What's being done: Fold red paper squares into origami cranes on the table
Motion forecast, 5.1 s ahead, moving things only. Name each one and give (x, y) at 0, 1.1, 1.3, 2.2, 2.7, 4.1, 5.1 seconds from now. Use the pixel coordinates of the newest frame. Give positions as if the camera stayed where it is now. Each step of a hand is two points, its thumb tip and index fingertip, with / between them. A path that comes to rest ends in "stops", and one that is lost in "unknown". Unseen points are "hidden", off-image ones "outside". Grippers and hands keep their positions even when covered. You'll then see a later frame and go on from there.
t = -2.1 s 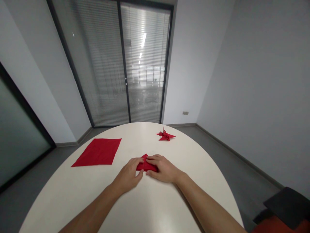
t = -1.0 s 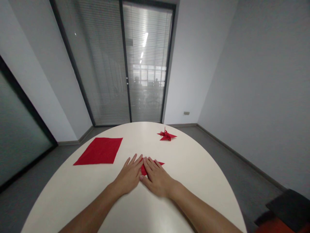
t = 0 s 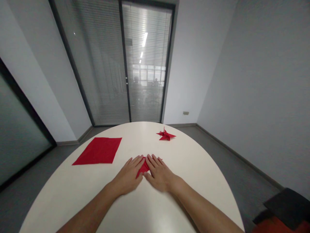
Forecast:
left hand: (141, 173)/(146, 159) (141, 175)/(150, 167) (141, 170)/(148, 163) (142, 172)/(146, 160) (141, 169)/(147, 159) (145, 169)/(145, 156) (135, 160)/(139, 157)
right hand: (143, 172)/(146, 158) (151, 171)/(147, 158) (151, 171)/(147, 159) (149, 170)/(147, 158) (149, 169)/(146, 162) (151, 159)/(148, 153) (152, 165)/(147, 148)

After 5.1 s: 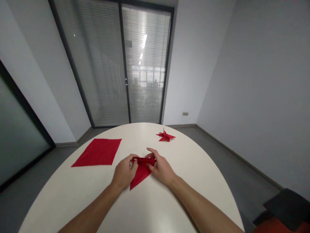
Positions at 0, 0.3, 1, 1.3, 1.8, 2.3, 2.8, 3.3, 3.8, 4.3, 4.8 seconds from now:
partly folded red origami paper: (142, 170) (142, 170) (142, 169) (142, 170) (149, 174) (150, 170) (148, 170) (146, 169) (146, 167) (148, 166) (145, 161)
left hand: (135, 161)/(139, 159) (135, 161)/(141, 158) (136, 161)/(140, 157) (137, 166)/(143, 159) (150, 184)/(154, 168) (147, 185)/(153, 173) (142, 175)/(146, 164) (139, 169)/(139, 158) (139, 167)/(143, 158) (140, 164)/(143, 155) (134, 164)/(139, 154)
right hand: (151, 166)/(147, 150) (155, 165)/(145, 158) (147, 178)/(141, 164) (145, 173)/(140, 170) (151, 163)/(145, 158) (154, 164)/(148, 158) (153, 173)/(145, 163) (152, 174)/(145, 164) (153, 175)/(145, 162) (150, 180)/(148, 160) (145, 174)/(144, 157)

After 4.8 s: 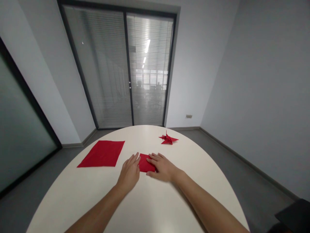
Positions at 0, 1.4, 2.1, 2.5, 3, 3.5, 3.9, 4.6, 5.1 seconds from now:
left hand: (136, 166)/(141, 157) (144, 169)/(147, 167) (140, 167)/(146, 164) (142, 168)/(149, 167) (146, 176)/(153, 170) (147, 176)/(154, 171) (147, 177)/(153, 173) (145, 175)/(151, 168) (146, 176)/(150, 169)
right hand: (146, 175)/(146, 159) (151, 173)/(147, 167) (153, 165)/(152, 167) (154, 164)/(151, 164) (153, 165)/(151, 162) (153, 166)/(152, 161) (160, 160)/(154, 159) (155, 173)/(147, 163) (158, 172)/(149, 167)

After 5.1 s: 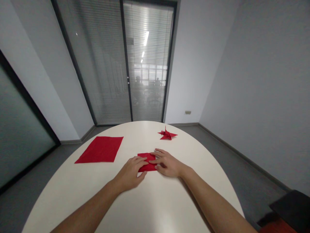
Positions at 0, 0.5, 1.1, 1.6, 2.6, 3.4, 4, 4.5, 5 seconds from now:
left hand: (144, 171)/(149, 164) (145, 168)/(148, 166) (139, 164)/(146, 156) (141, 168)/(147, 168) (147, 172)/(148, 163) (147, 174)/(149, 159) (147, 174)/(148, 156) (146, 167)/(145, 152) (141, 166)/(146, 166)
right hand: (158, 167)/(148, 163) (151, 170)/(153, 168) (154, 165)/(149, 162) (154, 165)/(148, 165) (152, 169)/(147, 166) (152, 173)/(145, 160) (151, 166)/(148, 153) (154, 166)/(149, 153) (157, 164)/(153, 163)

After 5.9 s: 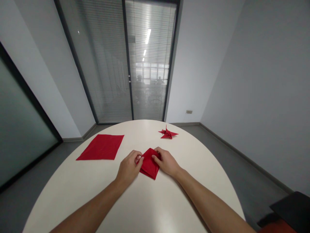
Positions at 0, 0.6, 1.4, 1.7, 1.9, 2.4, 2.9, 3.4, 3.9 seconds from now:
partly folded red origami paper: (150, 164) (149, 164) (149, 167) (149, 167) (148, 167) (146, 167) (145, 169) (145, 165) (145, 165)
right hand: (153, 156)/(152, 155) (152, 154)/(150, 154) (152, 161)/(149, 155) (155, 162)/(149, 152) (153, 161)/(149, 151) (149, 168)/(147, 151) (147, 169)/(144, 158) (148, 170)/(145, 165) (150, 171)/(143, 168)

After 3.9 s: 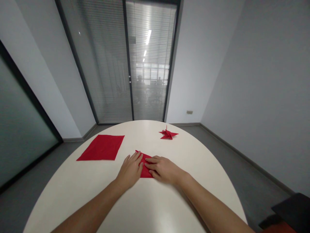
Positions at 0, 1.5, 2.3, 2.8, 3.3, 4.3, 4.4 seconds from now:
left hand: (141, 162)/(143, 156) (142, 163)/(143, 153) (146, 165)/(146, 155) (144, 166)/(150, 158) (146, 166)/(149, 163) (144, 173)/(152, 167) (143, 173)/(152, 167)
right hand: (151, 172)/(143, 169) (142, 201)/(150, 170) (150, 184)/(157, 183) (151, 175)/(150, 169) (157, 166)/(149, 163) (159, 162)/(151, 159) (159, 163)/(151, 159)

